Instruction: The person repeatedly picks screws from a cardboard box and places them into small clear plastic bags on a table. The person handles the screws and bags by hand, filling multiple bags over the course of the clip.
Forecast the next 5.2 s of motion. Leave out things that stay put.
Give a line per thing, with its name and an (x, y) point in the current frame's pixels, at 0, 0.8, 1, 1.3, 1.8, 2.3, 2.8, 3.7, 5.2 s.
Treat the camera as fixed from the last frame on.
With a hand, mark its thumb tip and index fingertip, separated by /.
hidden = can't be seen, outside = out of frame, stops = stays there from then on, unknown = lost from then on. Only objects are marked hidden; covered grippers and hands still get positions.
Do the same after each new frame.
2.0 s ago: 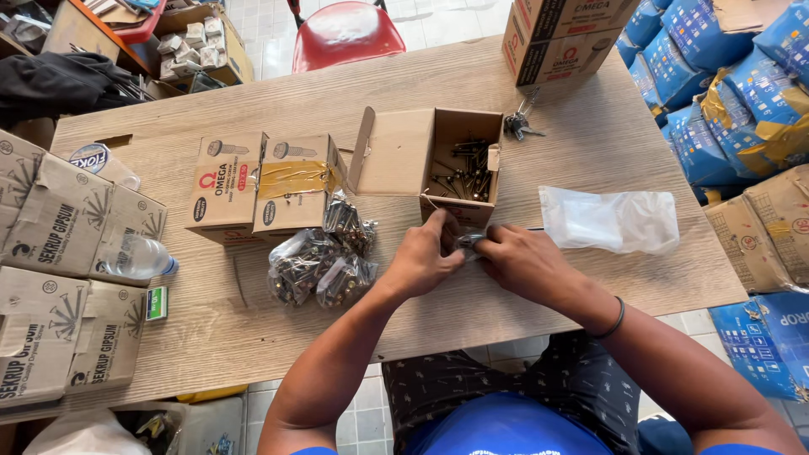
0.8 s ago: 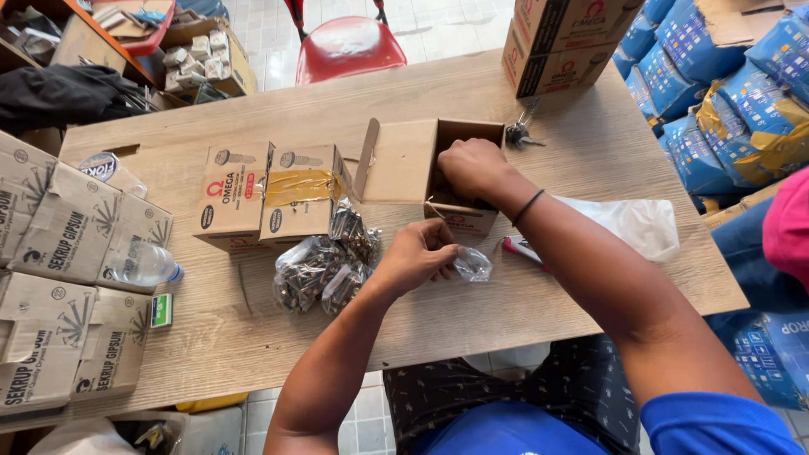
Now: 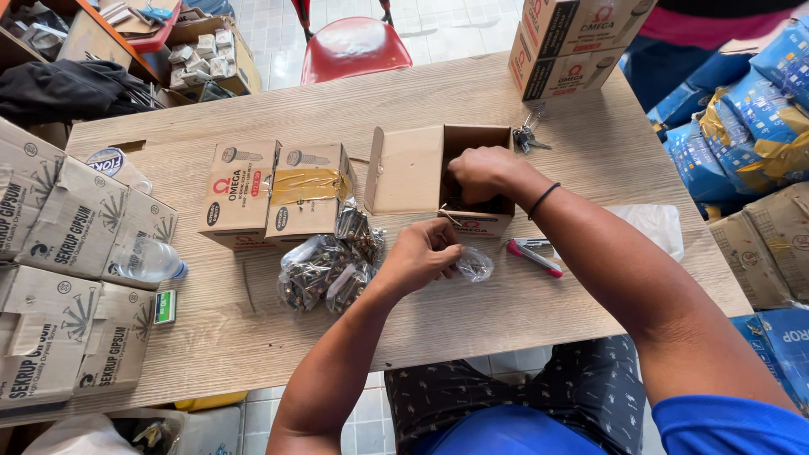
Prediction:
small clear plastic bag: (473, 264) (475, 265) (478, 268) (481, 270) (484, 267) (485, 275) (475, 271) (475, 266) (475, 282)
small bunch of screws: hidden (467, 166) (488, 163) (482, 253) (476, 256) hidden hidden hidden hidden
left hand: (462, 252)/(459, 253) (462, 254)/(461, 250) (464, 255)/(464, 248) (469, 256)/(467, 246) (470, 262)/(462, 245) (469, 266)/(456, 249) (468, 267)/(454, 250) (472, 263)/(456, 249) (469, 271)/(465, 262)
right hand: (471, 193)/(468, 186) (476, 170)/(470, 168) (494, 171)/(483, 162) (488, 266)/(480, 259) (481, 262)/(481, 257) (492, 271)/(498, 273) (475, 273)/(475, 273) (477, 265)/(479, 261) (461, 158)/(462, 160)

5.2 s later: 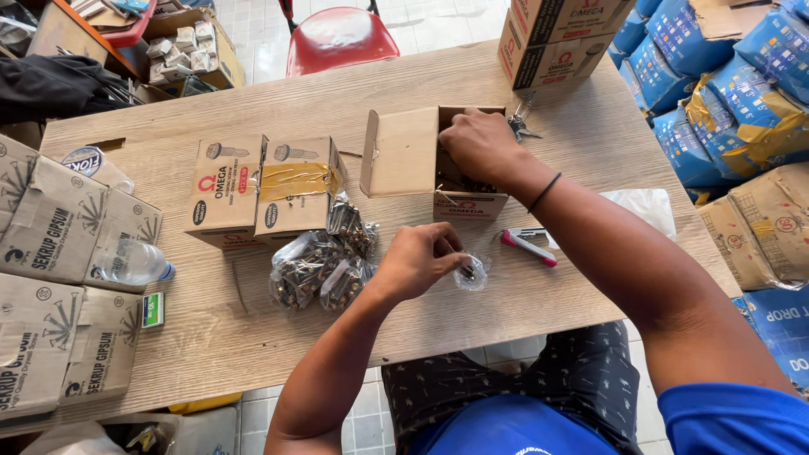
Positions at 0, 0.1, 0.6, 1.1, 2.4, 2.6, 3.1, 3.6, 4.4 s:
small clear plastic bag: (470, 273) (470, 273) (467, 271) (468, 271) (467, 271) (470, 272) (465, 261) (469, 254) (470, 254)
small bunch of screws: hidden hidden hidden hidden hidden hidden hidden (469, 147) (469, 249)
left hand: (465, 262)/(460, 253) (465, 269)/(456, 255) (457, 269)/(452, 258) (455, 267)/(453, 258) (459, 267)/(454, 258) (458, 264)/(455, 256) (458, 244)/(457, 234) (461, 249)/(457, 221) (463, 247)/(456, 226)
right hand: (453, 148)/(453, 150) (455, 149)/(453, 147) (453, 159)/(444, 147) (455, 159)/(443, 155) (449, 153)/(447, 162) (450, 149)/(449, 159) (447, 148)/(455, 164) (467, 151)/(465, 145) (476, 257)/(475, 253)

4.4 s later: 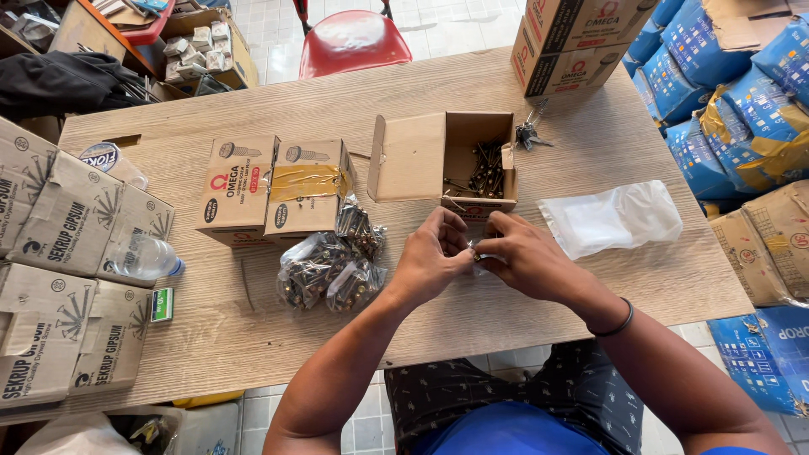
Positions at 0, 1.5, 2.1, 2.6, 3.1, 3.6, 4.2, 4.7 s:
small clear plastic bag: (478, 260) (466, 249) (474, 251) (473, 242) (474, 240) (479, 247) (470, 239) (471, 241)
left hand: (472, 253)/(465, 232) (469, 252)/(463, 237) (461, 243)/(458, 227) (467, 243)/(459, 228) (467, 236)/(465, 237) (477, 242)/(471, 233) (463, 224)/(463, 224) (466, 224)/(462, 229)
right hand: (484, 264)/(483, 259) (474, 251)/(481, 249) (492, 274)/(486, 259) (497, 248)/(494, 242) (504, 247)/(497, 244) (495, 245)/(488, 251) (487, 250)/(484, 249) (466, 187)/(457, 183)

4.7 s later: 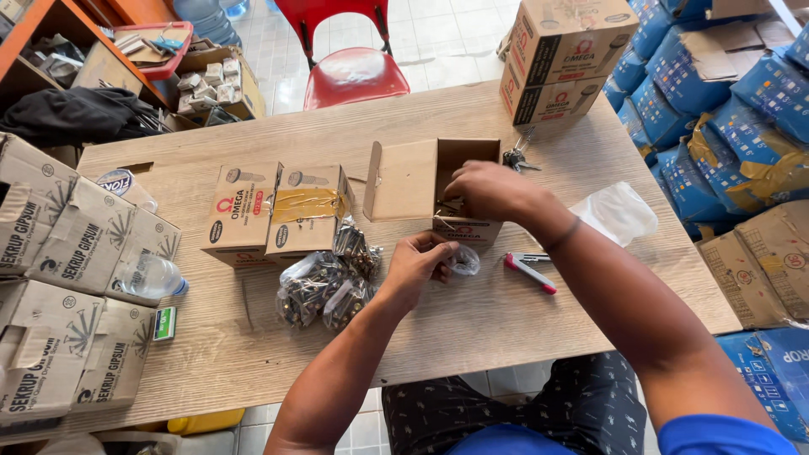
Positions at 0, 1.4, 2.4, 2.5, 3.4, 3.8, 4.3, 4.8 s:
small bunch of screws: hidden (487, 197) (456, 242) (453, 242) (452, 253) hidden hidden hidden
right hand: (458, 210)/(449, 206) (486, 186)/(482, 182) (466, 260)/(465, 259) (460, 255)/(455, 256) (459, 265)/(453, 254) (465, 259)/(463, 262) (476, 296)/(475, 278) (472, 267)/(471, 271)

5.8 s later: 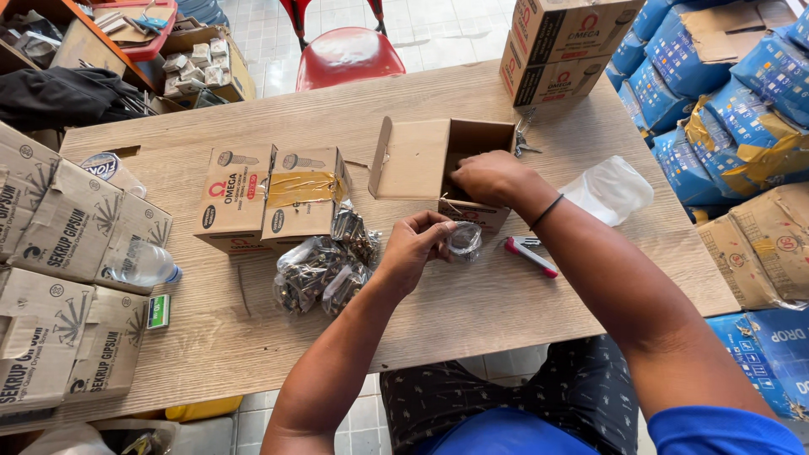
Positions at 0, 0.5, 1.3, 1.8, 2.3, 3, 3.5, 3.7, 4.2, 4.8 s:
small bunch of screws: hidden hidden hidden (484, 172) (493, 181) (466, 213) (463, 217) (452, 213) (462, 212) hidden
right hand: (472, 187)/(464, 191) (483, 193)/(477, 194) (475, 188)/(469, 187) (480, 168)/(474, 161) (497, 181)/(487, 174) (475, 222)/(463, 201) (467, 205)/(450, 199) (463, 219)/(451, 220) (474, 222)/(474, 214) (479, 243)/(476, 246)

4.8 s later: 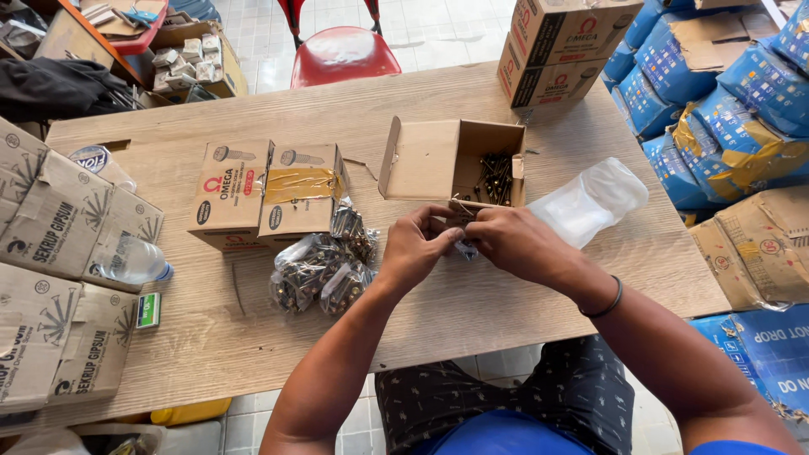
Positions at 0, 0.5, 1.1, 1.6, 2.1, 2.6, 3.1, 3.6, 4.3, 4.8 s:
small clear plastic bag: (466, 246) (458, 245) (457, 240) (459, 240) (461, 241) (467, 238) (467, 241) (467, 241) (491, 251) (494, 258)
left hand: (460, 233)/(457, 217) (455, 233)/(452, 224) (451, 226)/(446, 221) (458, 229)/(450, 221) (445, 228)/(446, 222) (438, 222)/(437, 210) (440, 220)/(440, 210) (442, 219)/(441, 211) (471, 240)/(483, 230) (468, 241)/(492, 237)
right hand: (477, 241)/(474, 244) (465, 244)/(462, 247) (475, 252)/(474, 249) (473, 246)/(474, 245) (488, 237)/(482, 225) (472, 265)/(483, 252) (480, 260)/(484, 260) (475, 267)/(482, 249) (498, 260)/(477, 251) (499, 266)/(478, 254)

